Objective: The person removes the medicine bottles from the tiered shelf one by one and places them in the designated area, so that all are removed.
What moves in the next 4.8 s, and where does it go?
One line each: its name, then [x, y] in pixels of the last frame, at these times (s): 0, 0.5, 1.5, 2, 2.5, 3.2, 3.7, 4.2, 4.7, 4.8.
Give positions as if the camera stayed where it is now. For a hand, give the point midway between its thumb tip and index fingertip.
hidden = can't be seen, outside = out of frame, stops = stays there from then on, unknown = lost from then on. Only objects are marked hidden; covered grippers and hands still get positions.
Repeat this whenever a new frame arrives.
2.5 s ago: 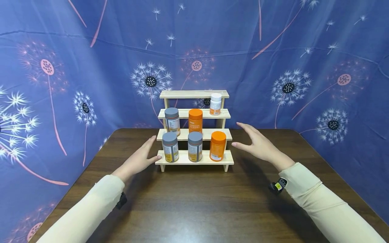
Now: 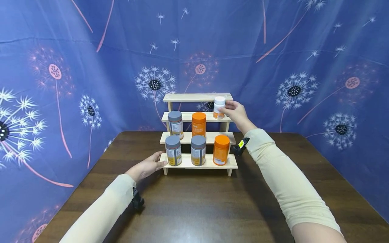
small white medicine bottle: [219, 107] [219, 108] [232, 110] [245, 111] [251, 119] [260, 127] [264, 133] [267, 137] [269, 138] [269, 138]
right hand: [226, 104] [225, 105] [239, 106] [252, 108] [258, 116] [267, 125] [271, 131] [273, 135] [276, 136] [277, 137]

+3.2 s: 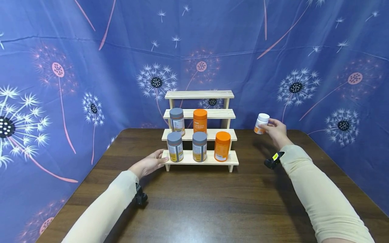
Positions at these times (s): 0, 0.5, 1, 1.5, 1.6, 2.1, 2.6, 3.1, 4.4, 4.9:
small white medicine bottle: [261, 124] [265, 130] [268, 133] [270, 135] [271, 135] stops
right hand: [268, 121] [272, 128] [275, 132] [278, 133] [278, 134] [280, 136] [281, 137] [282, 138] [282, 125] [276, 118]

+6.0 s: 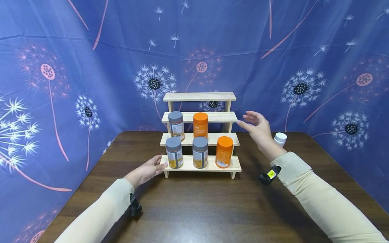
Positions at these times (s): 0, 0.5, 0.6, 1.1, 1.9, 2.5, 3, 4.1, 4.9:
orange medicine bottle: [201, 125] [201, 125] [201, 125] [201, 125] [201, 125] [202, 124] [203, 121] [210, 119] [217, 120]
right hand: [247, 116] [227, 120] [223, 120] [208, 123] [205, 124] [206, 122] [208, 117] [215, 114] [222, 115]

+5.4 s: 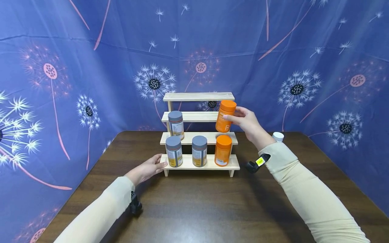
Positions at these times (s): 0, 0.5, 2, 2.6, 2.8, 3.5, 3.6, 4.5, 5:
orange medicine bottle: [226, 116] [238, 116] [254, 125] [256, 130] [257, 131] [259, 135] [258, 136] [260, 137] [261, 137]
right hand: [231, 111] [245, 111] [263, 120] [265, 125] [266, 126] [268, 131] [268, 132] unknown

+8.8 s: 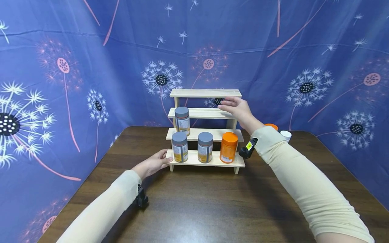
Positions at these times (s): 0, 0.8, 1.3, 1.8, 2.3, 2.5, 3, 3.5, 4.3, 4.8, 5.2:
gray medicine bottle: [182, 121] [182, 121] [182, 121] [183, 121] [183, 121] [183, 121] [184, 121] [190, 117] [194, 115] [203, 114] [211, 112]
right hand: [226, 100] [207, 103] [196, 108] [187, 115] [186, 116] [186, 116] [186, 115] [194, 111] [200, 108] [209, 107] [217, 105]

